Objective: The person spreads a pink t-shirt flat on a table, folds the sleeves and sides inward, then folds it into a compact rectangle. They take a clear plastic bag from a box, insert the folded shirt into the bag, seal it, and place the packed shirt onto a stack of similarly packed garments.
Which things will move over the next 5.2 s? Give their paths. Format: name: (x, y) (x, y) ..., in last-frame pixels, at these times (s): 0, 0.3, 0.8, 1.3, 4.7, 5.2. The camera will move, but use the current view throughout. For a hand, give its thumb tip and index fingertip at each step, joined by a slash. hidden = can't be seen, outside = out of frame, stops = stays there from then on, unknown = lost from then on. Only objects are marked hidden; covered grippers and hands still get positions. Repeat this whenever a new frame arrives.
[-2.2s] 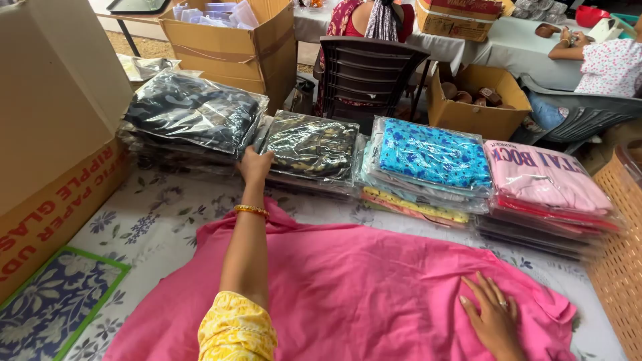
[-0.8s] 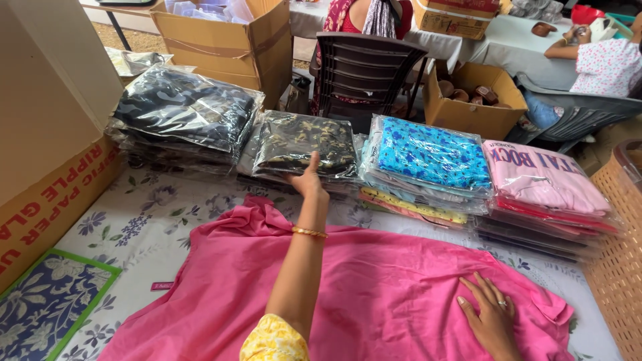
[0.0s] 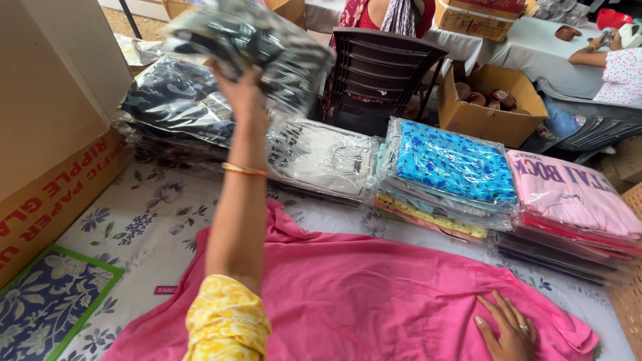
pink t-shirt: (356, 306) (356, 306) (356, 306) (344, 354) (343, 287) (344, 289)
bagged olive camouflage garment: (249, 55) (187, 87) (183, 90) (227, 126) stops
left hand: (260, 71)/(213, 60) (186, 115)/(149, 115) (169, 118)/(113, 115) (213, 238)/(207, 231) unknown
right hand: (476, 321)/(482, 298) (479, 323)/(484, 300) (478, 321)/(483, 298) (541, 327)/(566, 307) outside outside

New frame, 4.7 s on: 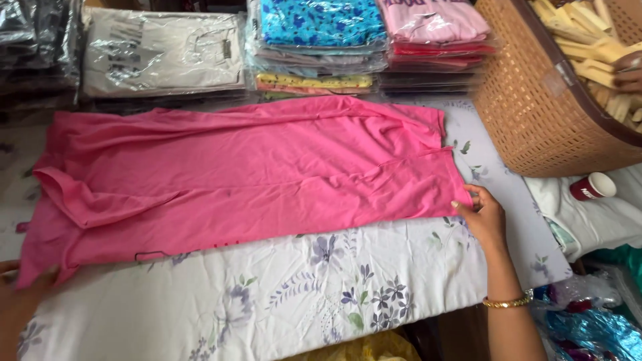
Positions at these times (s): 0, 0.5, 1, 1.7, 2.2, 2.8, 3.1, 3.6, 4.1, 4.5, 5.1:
pink t-shirt: (261, 180) (257, 177) (250, 221) (276, 204) (268, 217) (268, 219) (263, 215) (261, 229) (260, 236) (267, 229) (243, 194)
right hand: (454, 205)/(464, 186) (471, 198)/(476, 172) (461, 219)/(472, 193) (413, 200)/(419, 174) (420, 189)/(421, 167) (442, 136)/(439, 131) (460, 115)/(457, 111) (482, 169)/(478, 162) (486, 193)/(465, 176) (429, 152)/(434, 140) (442, 165)/(433, 150)

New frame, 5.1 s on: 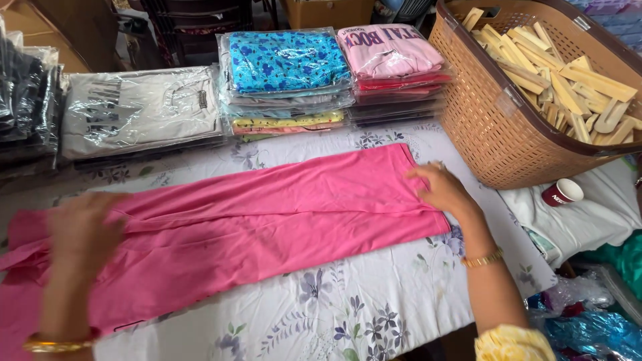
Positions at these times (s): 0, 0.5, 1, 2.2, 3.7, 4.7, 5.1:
pink t-shirt: (231, 236) (221, 233) (242, 229) (241, 223) (252, 260) (254, 242) (252, 264)
left hand: (128, 217)/(131, 196) (284, 225)/(293, 211) (251, 243)/(256, 227) (103, 299)/(90, 263) (151, 267)/(161, 241) (132, 186)/(124, 180) (119, 239)/(113, 229)
right hand: (422, 187)/(411, 174) (428, 164)/(428, 165) (400, 178)/(395, 167) (433, 217)/(417, 202) (369, 170)/(369, 154) (405, 130)/(410, 114) (448, 169)/(444, 154)

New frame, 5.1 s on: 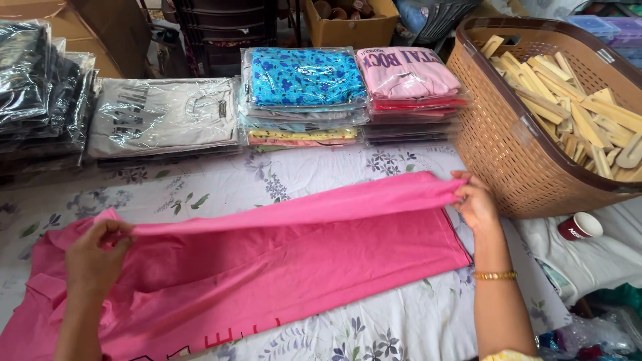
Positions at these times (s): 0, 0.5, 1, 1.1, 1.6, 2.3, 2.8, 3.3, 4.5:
pink t-shirt: (256, 271) (251, 263) (249, 261) (245, 265) (244, 265) (263, 259) (286, 250) (297, 243) (300, 250)
left hand: (131, 236)/(126, 225) (140, 265)/(138, 255) (141, 253)/(137, 246) (141, 253)/(137, 246) (137, 253)/(133, 247) (89, 259)/(89, 247) (73, 244)/(57, 236) (126, 286)/(116, 268) (75, 335)/(59, 309)
right hand: (458, 190)/(454, 175) (469, 218)/(469, 201) (462, 222)/(457, 214) (469, 212)/(464, 207) (472, 223)/(480, 201) (429, 215)/(446, 186) (454, 196)/(463, 174) (432, 202)/(441, 200) (246, 339)/(222, 300)

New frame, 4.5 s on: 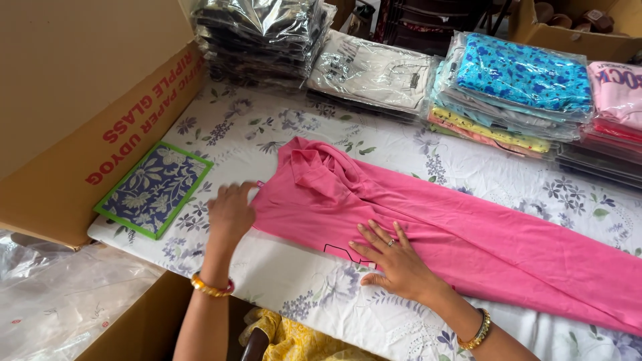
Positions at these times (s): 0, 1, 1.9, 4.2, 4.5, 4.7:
pink t-shirt: (436, 236) (445, 237) (449, 242) (356, 229) (351, 232) (359, 228)
left hand: (255, 210)/(254, 187) (320, 169)/(321, 164) (278, 159)/(280, 161) unknown
right hand: (360, 281)/(353, 241) (382, 158)/(381, 160) (384, 210)/(380, 206) (635, 267)/(638, 260) (621, 266)/(631, 269) (628, 270)/(641, 257)

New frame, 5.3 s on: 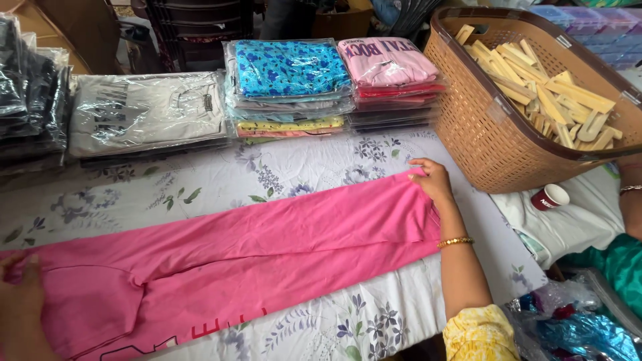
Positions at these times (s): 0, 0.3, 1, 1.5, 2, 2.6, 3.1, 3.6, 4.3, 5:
pink t-shirt: (226, 266) (244, 263) (245, 258) (216, 269) (222, 263) (239, 259) (264, 256) (269, 248) (235, 273) (192, 290)
left hand: (37, 264)/(24, 264) outside outside (88, 296)/(79, 280) (95, 352)/(107, 351) outside/(73, 337) outside outside (94, 306)/(76, 269) (298, 222)/(317, 209)
right hand: (410, 175)/(411, 163) (407, 175)/(408, 165) (410, 165)/(413, 165) (439, 208)/(439, 200) (445, 242)/(448, 244) (454, 251)/(463, 252) unknown

